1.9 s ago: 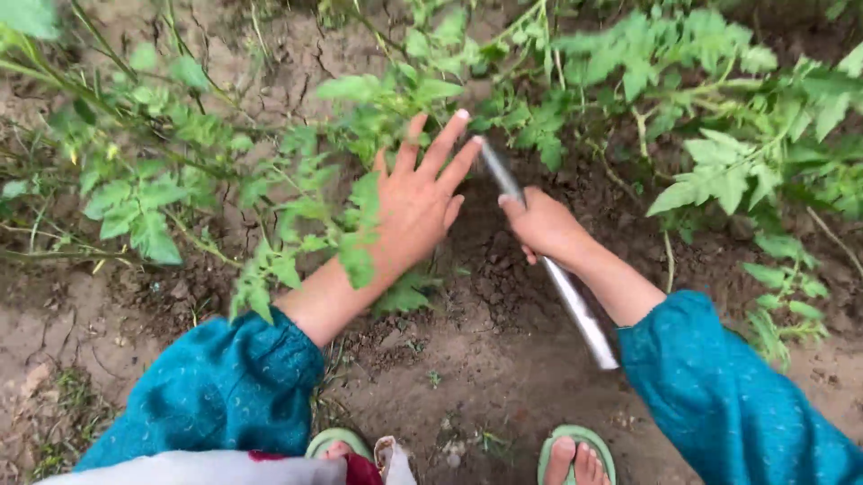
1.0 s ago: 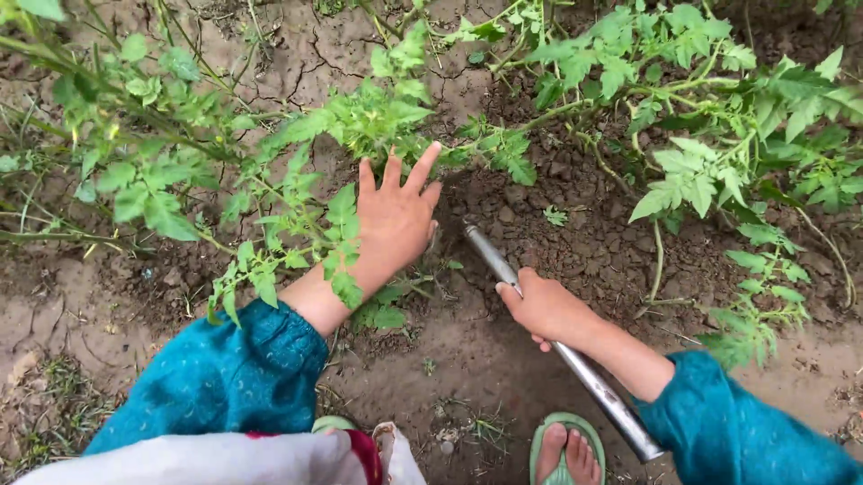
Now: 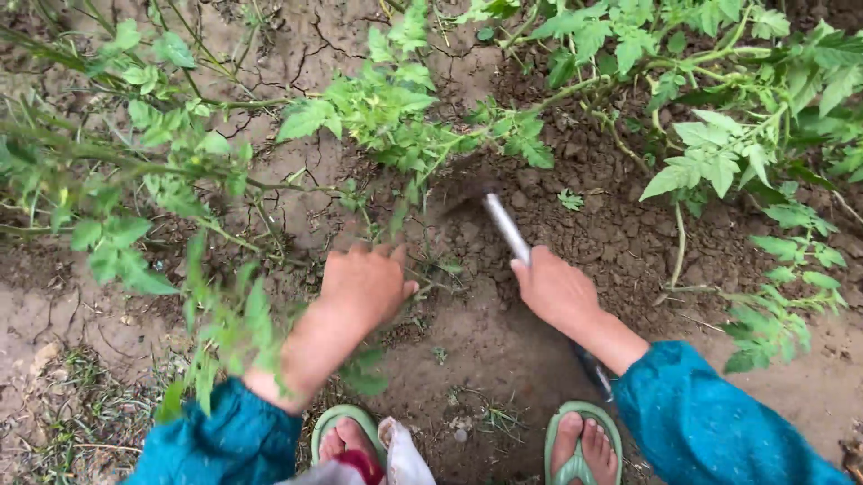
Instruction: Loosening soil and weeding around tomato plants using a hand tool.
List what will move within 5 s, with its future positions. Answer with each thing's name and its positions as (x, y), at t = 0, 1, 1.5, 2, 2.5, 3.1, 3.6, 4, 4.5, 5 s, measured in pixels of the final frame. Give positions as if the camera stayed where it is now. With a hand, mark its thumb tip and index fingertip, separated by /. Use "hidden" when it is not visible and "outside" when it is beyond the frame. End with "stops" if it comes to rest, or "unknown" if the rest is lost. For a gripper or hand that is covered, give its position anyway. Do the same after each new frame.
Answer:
metal-handled hand hoe: (542, 288) (531, 281) (531, 281) (531, 281) (531, 281) (549, 282) (542, 244) (537, 163) (525, 193) (535, 136)
long thin grass weed: hidden hidden hidden (604, 155) (599, 220) (621, 222) stops
left hand: (412, 289)/(390, 263) (435, 260)/(428, 235) (443, 244)/(437, 227) (444, 232)/(440, 218) (468, 220)/(468, 207) (426, 200)/(444, 183) (408, 150)/(418, 139) (394, 186)/(395, 177) (404, 197)/(398, 179) (409, 184)/(399, 161)
right hand: (517, 265)/(540, 267) (452, 262)/(438, 252) (460, 227)/(466, 226) (526, 220)/(523, 223) (639, 267)/(656, 274) (523, 255)/(542, 239) (504, 211)/(523, 181) (524, 128)/(539, 139) (497, 152)/(502, 166) (517, 100)/(523, 129)

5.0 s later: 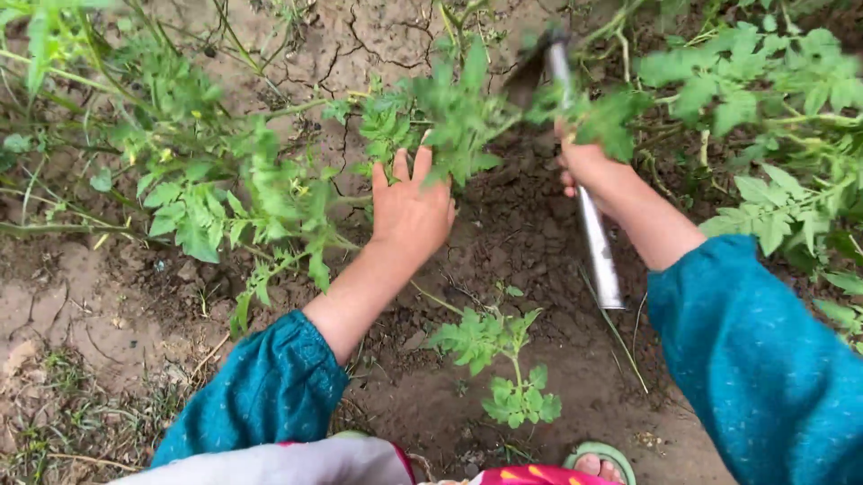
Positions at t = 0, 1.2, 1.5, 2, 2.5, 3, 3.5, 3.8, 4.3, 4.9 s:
metal-handled hand hoe: (581, 172) (553, 182) (569, 199) (546, 158) (546, 119) (581, 210) (559, 284) (569, 290) (597, 317) (612, 345)
left hand: (446, 209)/(437, 184) (450, 205)/(448, 178) (445, 208)/(444, 190) (443, 217)/(437, 180) (443, 204)/(426, 202) (421, 227)/(407, 220) (427, 274)/(406, 258) (467, 224)/(466, 212) (437, 220)/(452, 180) (422, 292)/(431, 274)
right hand: (559, 130)/(560, 160) (550, 132)/(531, 155) (538, 166)/(548, 169) (528, 125)/(539, 137) (534, 92)/(548, 101) (557, 191)/(571, 206) (530, 282)/(548, 271) (539, 276)/(566, 268) (560, 296)/(582, 298) (575, 301)/(589, 320)

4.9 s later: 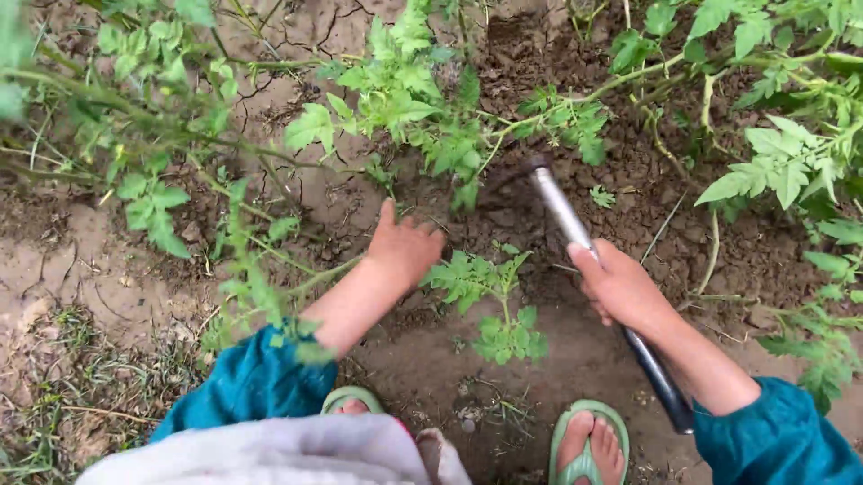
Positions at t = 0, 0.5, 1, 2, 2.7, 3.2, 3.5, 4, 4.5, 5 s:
metal-handled hand hoe: (607, 290) (626, 393) (554, 367) (539, 317) (525, 325) (503, 321) (524, 290) (511, 320) (510, 314) (492, 292)
left hand: (422, 249)/(431, 233) (458, 204)/(457, 186) (499, 234)/(497, 229) (455, 170)/(448, 141) (493, 149)/(476, 150) (475, 154)/(461, 153) (426, 176)/(429, 159) (356, 189)/(357, 176) (351, 191)/(348, 175) (338, 186)/(335, 163)
right hand: (573, 255)/(587, 276) (594, 371)/(607, 369) (495, 301)/(493, 305) (497, 279)/(506, 294) (498, 314)/(521, 312) (455, 283)/(480, 278) (473, 240)/(491, 255) (465, 275)/(488, 276) (453, 273)/(471, 288) (437, 257)/(457, 270)

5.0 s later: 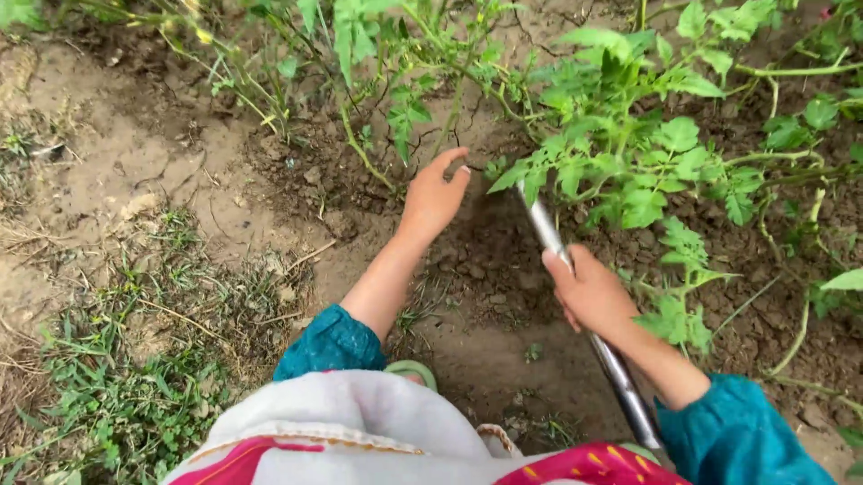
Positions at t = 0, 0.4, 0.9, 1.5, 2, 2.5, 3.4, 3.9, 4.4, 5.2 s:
metal-handled hand hoe: (587, 313) (589, 311) (556, 307) (541, 247) (560, 304) (591, 322) (591, 309) (580, 295) (576, 336) (781, 390)
left hand: (467, 175)/(464, 154) (462, 177)/(458, 155) (451, 174)/(445, 153) (444, 173)/(433, 154) (449, 167)/(437, 149) (454, 169)/(438, 148) (472, 182)/(451, 149) (467, 188)/(448, 158) (484, 169)/(487, 161) (601, 257)/(597, 252)
right hand: (543, 266)/(552, 284) (536, 253)/(546, 273) (514, 267)/(529, 270) (517, 233)/(530, 233) (535, 281)/(551, 286) (568, 270)/(587, 281) (562, 272)/(576, 288) (551, 258)/(573, 264) (554, 320)/(577, 317) (745, 386)/(759, 370)

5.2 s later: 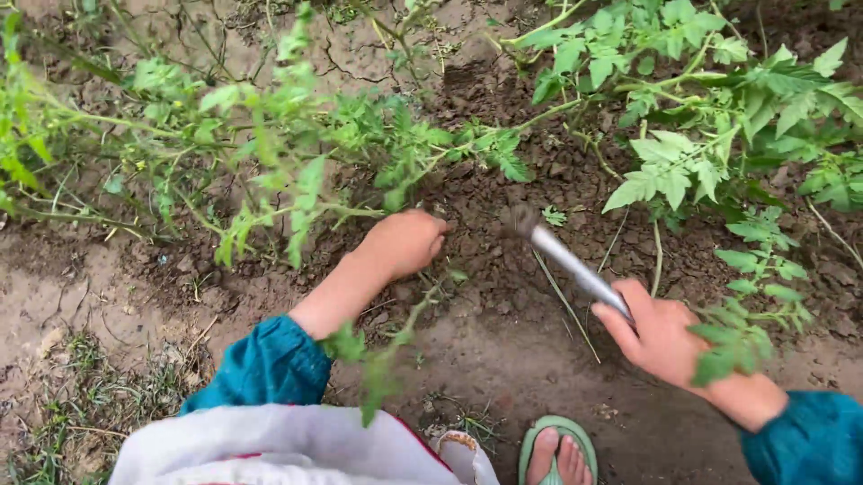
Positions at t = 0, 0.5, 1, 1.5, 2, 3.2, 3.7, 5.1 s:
metal-handled hand hoe: (627, 313) (479, 256) (483, 273) (490, 270) (496, 250) (471, 195) (467, 218) (452, 196)
left hand: (440, 243)/(444, 238) (384, 276)/(358, 266) (388, 250)/(376, 242) (371, 218)/(376, 204) (392, 214)/(398, 192) (357, 177)/(328, 164) (360, 178)/(330, 161) (377, 208)/(341, 183)
right hand: (594, 320)/(608, 299) (454, 235)/(469, 246) (460, 239)/(480, 250) (446, 222)/(469, 234) (458, 219)/(482, 226) (442, 167)/(453, 190) (437, 185)/(456, 209) (428, 174)/(438, 174)

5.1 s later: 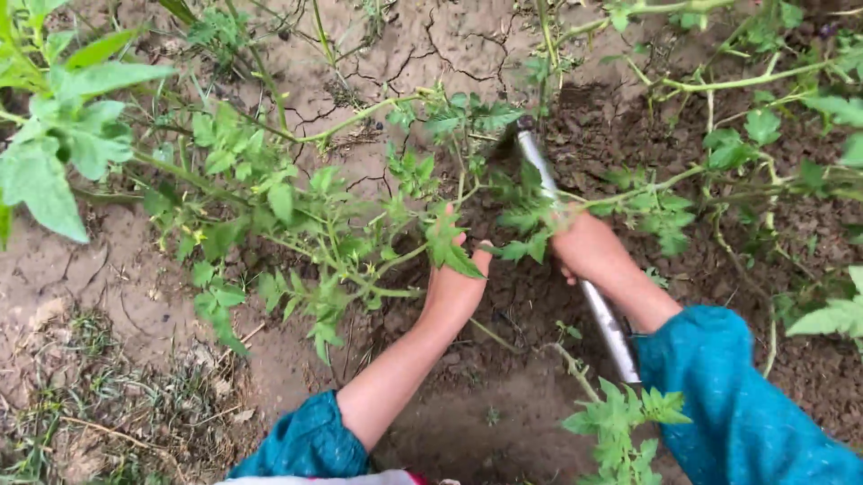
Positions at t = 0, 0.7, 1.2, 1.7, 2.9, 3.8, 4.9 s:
metal-handled hand hoe: (577, 249) (552, 227) (559, 218) (559, 179) (628, 312) (713, 470) (696, 446)
left hand: (489, 245)/(446, 205) (489, 247)/(465, 219) (452, 169)/(419, 140) (446, 190)/(412, 162) (501, 208)/(465, 170) (588, 291)/(580, 266) (639, 306)/(626, 286)
right hand: (556, 220)/(561, 218) (530, 203)/(529, 193) (543, 197)/(542, 187) (532, 150)/(538, 153) (605, 287)/(624, 294) (716, 419)/(680, 438) (687, 393)/(676, 401)

